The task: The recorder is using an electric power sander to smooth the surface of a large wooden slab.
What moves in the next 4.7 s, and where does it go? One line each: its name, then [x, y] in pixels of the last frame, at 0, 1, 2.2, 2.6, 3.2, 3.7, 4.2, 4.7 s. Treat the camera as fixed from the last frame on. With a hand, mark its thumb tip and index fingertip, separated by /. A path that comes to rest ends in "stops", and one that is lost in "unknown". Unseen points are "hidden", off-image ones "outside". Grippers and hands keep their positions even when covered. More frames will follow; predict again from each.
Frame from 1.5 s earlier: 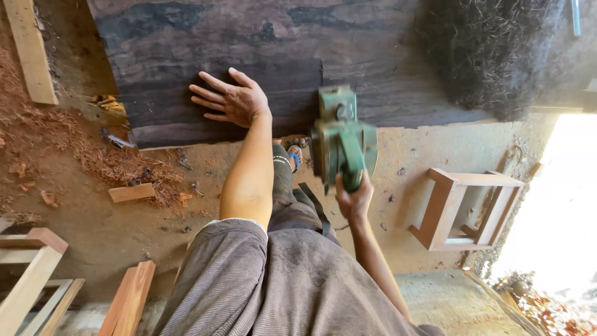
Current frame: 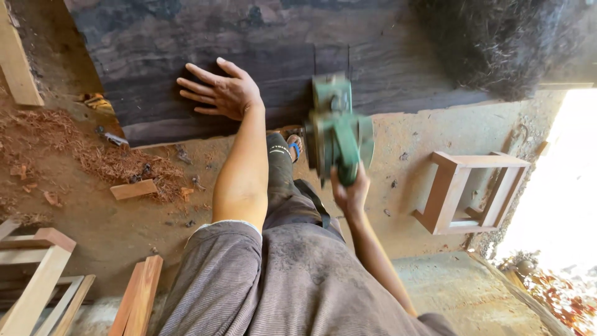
green electric planer: [339, 131] outside outside outside [339, 122] outside outside outside
right hand: [335, 164]/[343, 155] outside outside outside [336, 160]/[344, 152] outside outside outside

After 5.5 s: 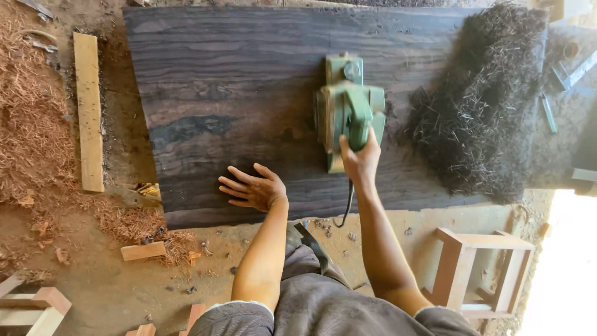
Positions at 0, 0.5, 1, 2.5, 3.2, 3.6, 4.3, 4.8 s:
green electric planer: [350, 110] [352, 35] [348, 50] [372, 228] [374, 215] [377, 171] [375, 199] [376, 194]
right hand: [343, 127]/[353, 112] [346, 58]/[354, 48] [345, 71]/[354, 59] [372, 256]/[379, 248] [372, 245]/[378, 234] [371, 191]/[379, 186] [371, 229]/[378, 221] [372, 226]/[379, 218]

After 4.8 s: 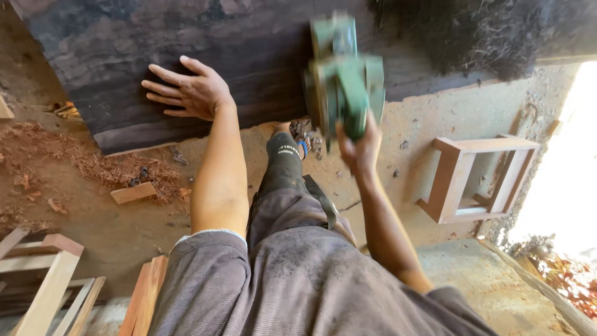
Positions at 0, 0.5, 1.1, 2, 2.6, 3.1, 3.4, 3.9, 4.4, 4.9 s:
green electric planer: [344, 80] [343, 40] outside [351, 29] [352, 69] outside outside [351, 113] [350, 57] outside
left hand: [182, 60]/[149, 68] [184, 58]/[150, 67] [184, 53]/[150, 60] [190, 59]/[156, 66] [188, 55]/[154, 63] [188, 57]/[154, 66] [184, 58]/[149, 66] [184, 55]/[149, 62] [181, 49]/[147, 60] [184, 46]/[148, 54]
right hand: [341, 122]/[349, 111] [338, 82]/[348, 73] outside [346, 73]/[352, 63] [347, 111]/[355, 103] outside unknown

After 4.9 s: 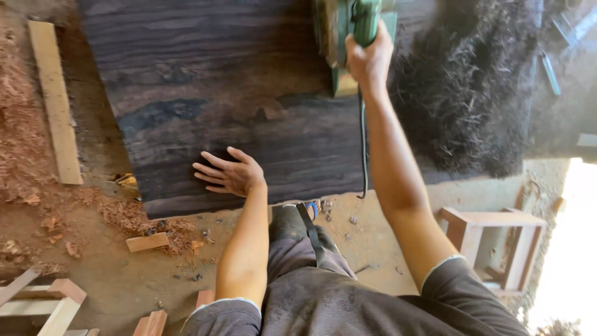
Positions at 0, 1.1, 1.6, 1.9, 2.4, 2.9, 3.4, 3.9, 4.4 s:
green electric planer: [354, 28] [360, 82] [359, 31] [356, 67] [346, 76] [325, 9] [319, 38] [344, 115] outside
right hand: [352, 36]/[360, 28] [357, 103]/[365, 88] [357, 45]/[365, 33] [355, 91]/[363, 79] [345, 100]/[350, 83] [332, 14]/[339, 4] [315, 64]/[322, 48] [341, 138]/[349, 124] [337, 9]/outside

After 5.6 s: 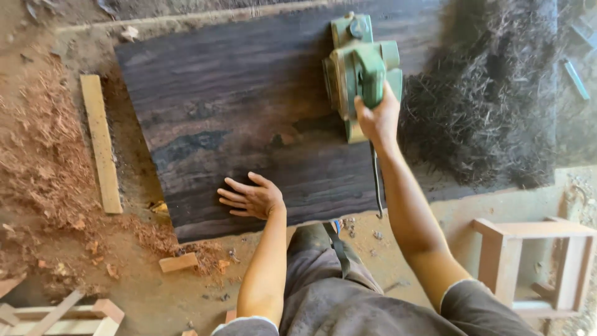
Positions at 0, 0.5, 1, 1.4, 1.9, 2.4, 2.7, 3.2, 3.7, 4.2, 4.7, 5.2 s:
green electric planer: [362, 73] [364, 100] [360, 36] [356, 91] [344, 97] [334, 89] [340, 158] [362, 249] [368, 187] [375, 241] [375, 174] [375, 236]
left hand: [250, 173]/[225, 178] [254, 172]/[228, 178] [255, 175]/[228, 181] [259, 174]/[232, 180] [261, 171]/[234, 176] [263, 176]/[235, 181] [263, 174]/[236, 180] [270, 171]/[243, 176] [273, 175]/[247, 174] [276, 173]/[248, 173] [269, 169]/[243, 170] [258, 175]/[232, 175]
right hand: [360, 96]/[367, 84] [359, 120]/[367, 104] [355, 53]/[363, 45] [352, 113]/[360, 101] [339, 119]/[347, 103] [338, 89]/[346, 82] [341, 152]/[349, 146] [360, 281]/[366, 270] [377, 178]/[386, 180] [372, 275]/[379, 266] [365, 203]/[375, 196] [373, 271]/[380, 264]

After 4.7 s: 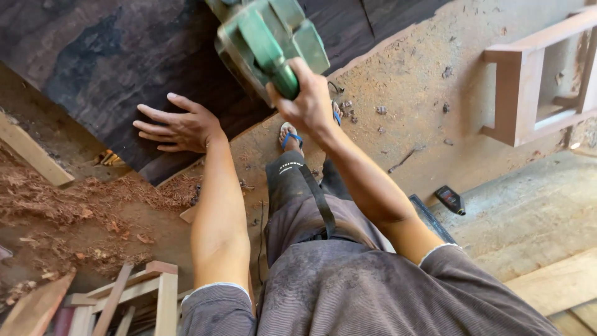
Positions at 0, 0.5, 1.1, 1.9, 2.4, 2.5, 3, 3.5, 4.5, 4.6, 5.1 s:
green electric planer: [269, 45] [314, 131] [282, 58] [303, 71] [317, 61] [333, 96] [330, 79] outside [336, 121] [342, 135] [339, 74]
left hand: [169, 95]/[138, 107] [159, 107]/[125, 116] [164, 106]/[131, 115] [187, 106]/[161, 115] [191, 109]/[164, 118] [191, 109]/[164, 119] [189, 110]/[162, 121] [194, 99]/[167, 110] stops
right hand: [272, 91]/[283, 77] [322, 172]/[329, 162] [294, 59]/[301, 51] [309, 106]/[315, 95] [321, 93]/[326, 81] [338, 135]/[343, 121] [335, 120]/[342, 107] outside [345, 160]/[350, 148] [351, 174]/[358, 166] [345, 118]/[353, 107]

